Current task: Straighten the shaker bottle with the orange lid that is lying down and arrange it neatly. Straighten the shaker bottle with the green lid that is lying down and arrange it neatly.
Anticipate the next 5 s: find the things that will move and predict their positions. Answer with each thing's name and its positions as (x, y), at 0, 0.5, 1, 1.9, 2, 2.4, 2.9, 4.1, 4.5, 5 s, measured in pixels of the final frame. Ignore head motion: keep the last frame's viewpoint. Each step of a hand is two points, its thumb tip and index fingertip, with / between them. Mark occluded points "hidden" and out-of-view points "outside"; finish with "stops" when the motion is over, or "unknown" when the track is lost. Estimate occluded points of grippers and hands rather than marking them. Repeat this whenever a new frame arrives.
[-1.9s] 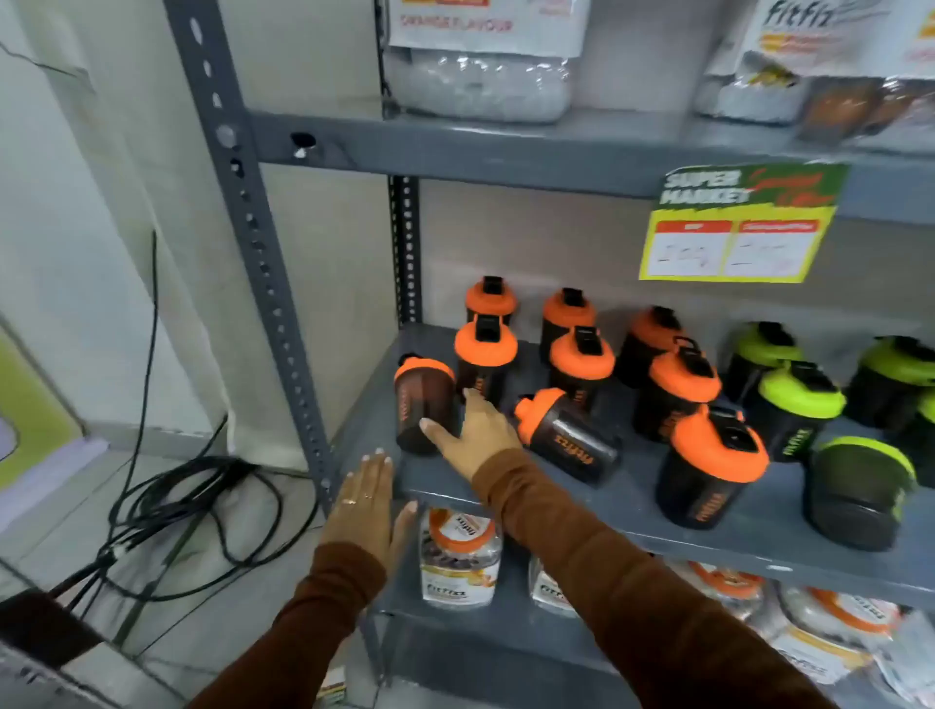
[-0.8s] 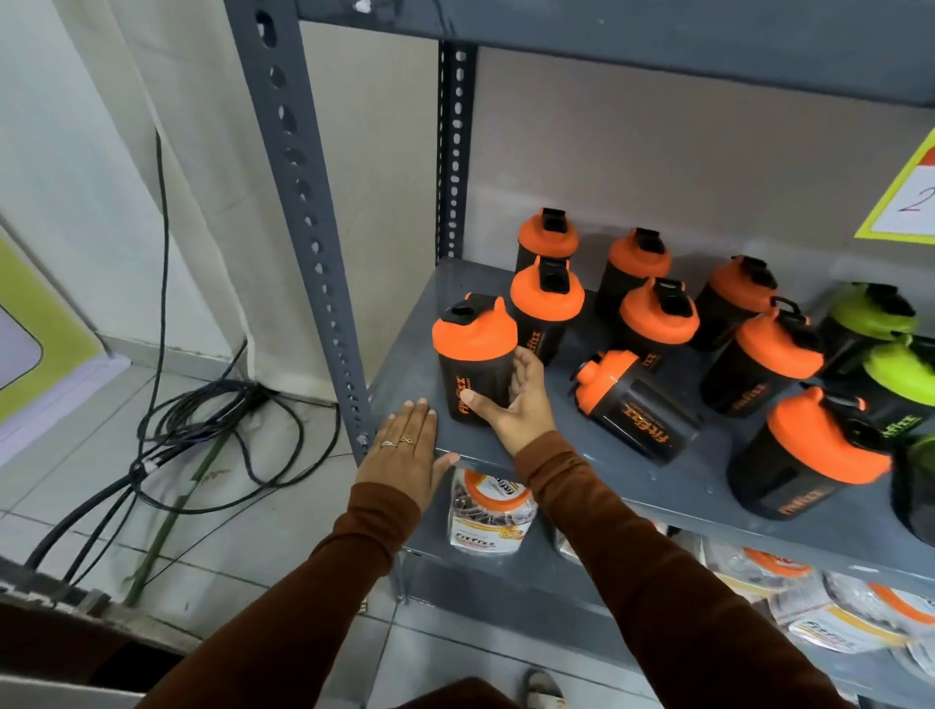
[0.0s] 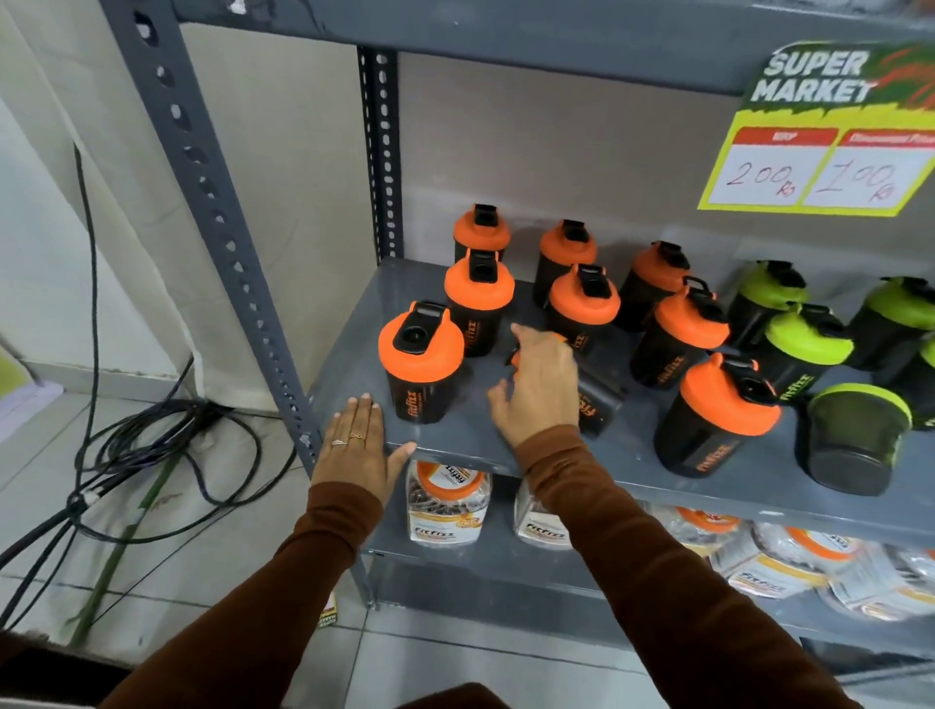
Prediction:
orange-lidded black shaker bottle: (576, 392) (552, 376) (569, 375) (552, 380) stops
left hand: (411, 437)/(367, 425) (431, 442)/(370, 412) (429, 443)/(371, 404) (777, 538)/(749, 507) (772, 528)/(741, 503) (766, 519)/(743, 493) (743, 520)/(748, 489) (848, 512)/(744, 501) (843, 512)/(740, 500) outside/(887, 545)
right hand: (501, 396)/(518, 334) (551, 431)/(579, 363) (524, 408)/(592, 372) (859, 424)/(933, 436) (846, 417)/(911, 448) (846, 443)/(899, 429) (799, 453)/(876, 438) outside outside outside

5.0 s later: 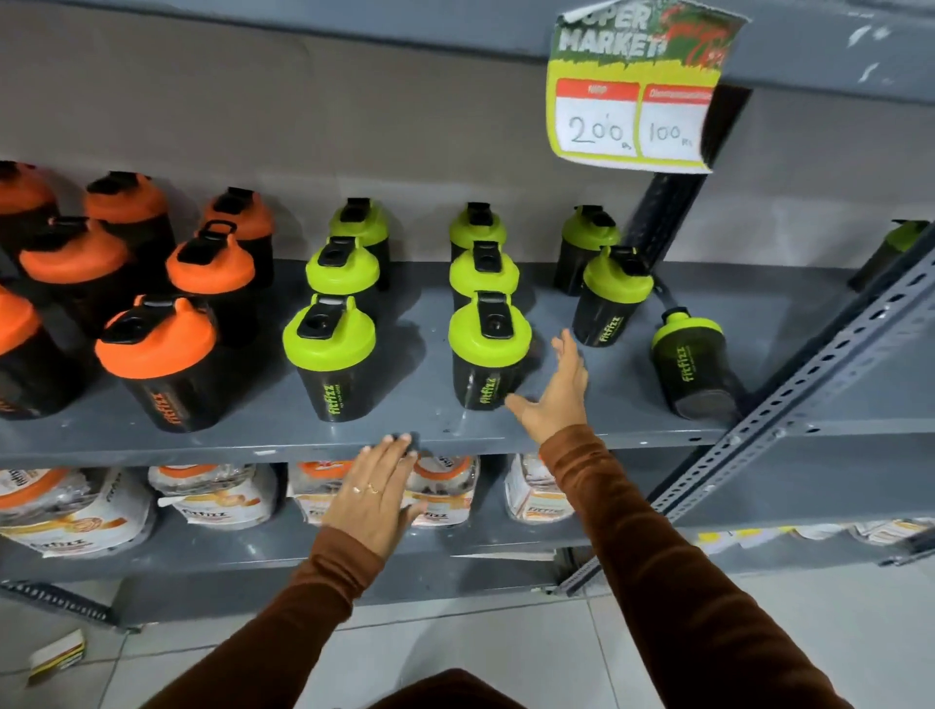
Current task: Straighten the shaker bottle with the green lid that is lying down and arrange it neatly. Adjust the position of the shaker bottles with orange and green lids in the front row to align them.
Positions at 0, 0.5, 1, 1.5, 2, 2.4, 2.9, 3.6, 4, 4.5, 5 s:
green-lidded black shaker bottle: (692, 365) (696, 352) (689, 355) (647, 364) stops
left hand: (429, 478)/(400, 458) (463, 457)/(429, 441) (454, 459)/(429, 426) (452, 460)/(428, 423) (511, 400)/(446, 358) (510, 398)/(461, 364) (512, 412)/(465, 373) (514, 417)/(464, 377) (512, 415)/(466, 378) (514, 416)/(469, 374) (262, 436)/(201, 416)
right hand: (507, 398)/(560, 335) (669, 384)/(702, 339) (665, 395)/(724, 360) (611, 407)/(673, 378) (608, 407)/(674, 364) (610, 405)/(652, 383) (607, 412)/(647, 390) (608, 410)/(651, 387) (605, 421)/(664, 391) (555, 417)/(587, 406) (327, 421)/(380, 368)

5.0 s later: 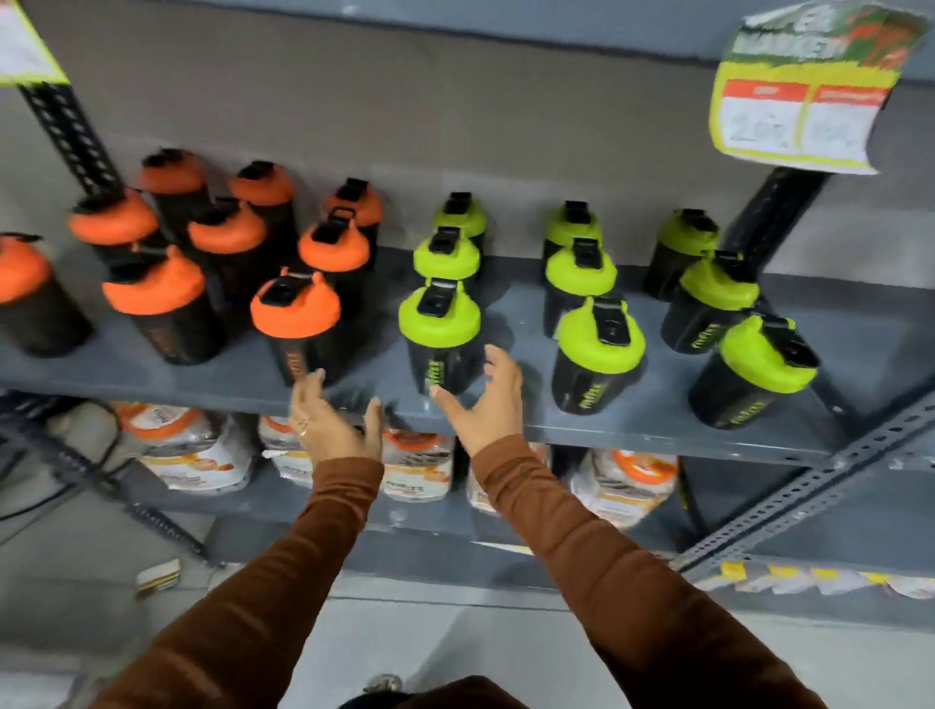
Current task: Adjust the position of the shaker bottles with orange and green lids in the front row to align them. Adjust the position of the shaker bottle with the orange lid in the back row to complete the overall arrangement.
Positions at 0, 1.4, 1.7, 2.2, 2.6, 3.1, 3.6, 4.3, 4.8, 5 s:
orange-lidded black shaker bottle: (31, 298) (31, 298) (31, 298) (31, 298) (31, 298) (31, 298) (31, 298) (48, 301) (73, 300) (87, 302)
orange-lidded black shaker bottle: (164, 306) (164, 306) (164, 306) (164, 306) (164, 306) (164, 306) (164, 306) (178, 303) (187, 308) (192, 310)
left hand: (374, 400)/(324, 377) (334, 388)/(299, 351) (335, 388)/(302, 351) (337, 386)/(302, 352) (336, 386)/(299, 351) (338, 397)/(296, 340) (204, 377)/(202, 371) (72, 360)/(38, 317) (85, 353)/(64, 316) (96, 355)/(74, 320)
right hand: (431, 393)/(480, 351) (413, 393)/(462, 363) (409, 393)/(458, 366) (409, 399)/(455, 372) (409, 398)/(455, 371) (407, 404)/(474, 354) (227, 393)/(245, 390) (151, 353)/(227, 305) (158, 354)/(222, 325) (162, 358)/(228, 329)

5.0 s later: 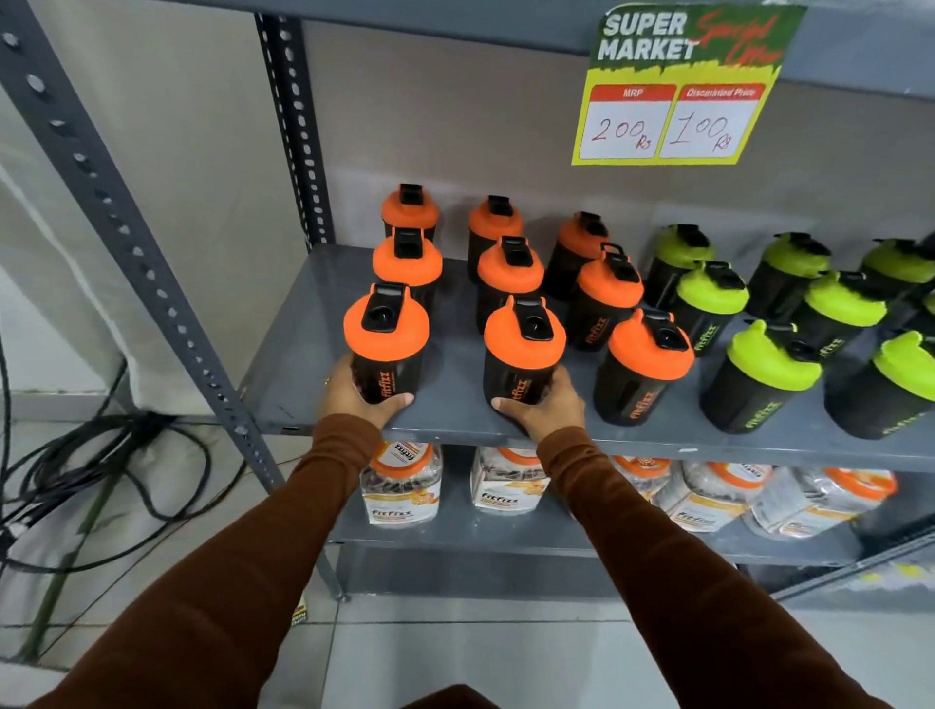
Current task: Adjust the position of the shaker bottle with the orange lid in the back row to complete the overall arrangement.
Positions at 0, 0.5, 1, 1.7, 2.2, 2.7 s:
left hand: (413, 399)/(370, 363) (416, 408)/(381, 361) (414, 409)/(375, 366) (410, 413)/(380, 374) stops
right hand: (493, 401)/(534, 369) (500, 411)/(539, 373) stops

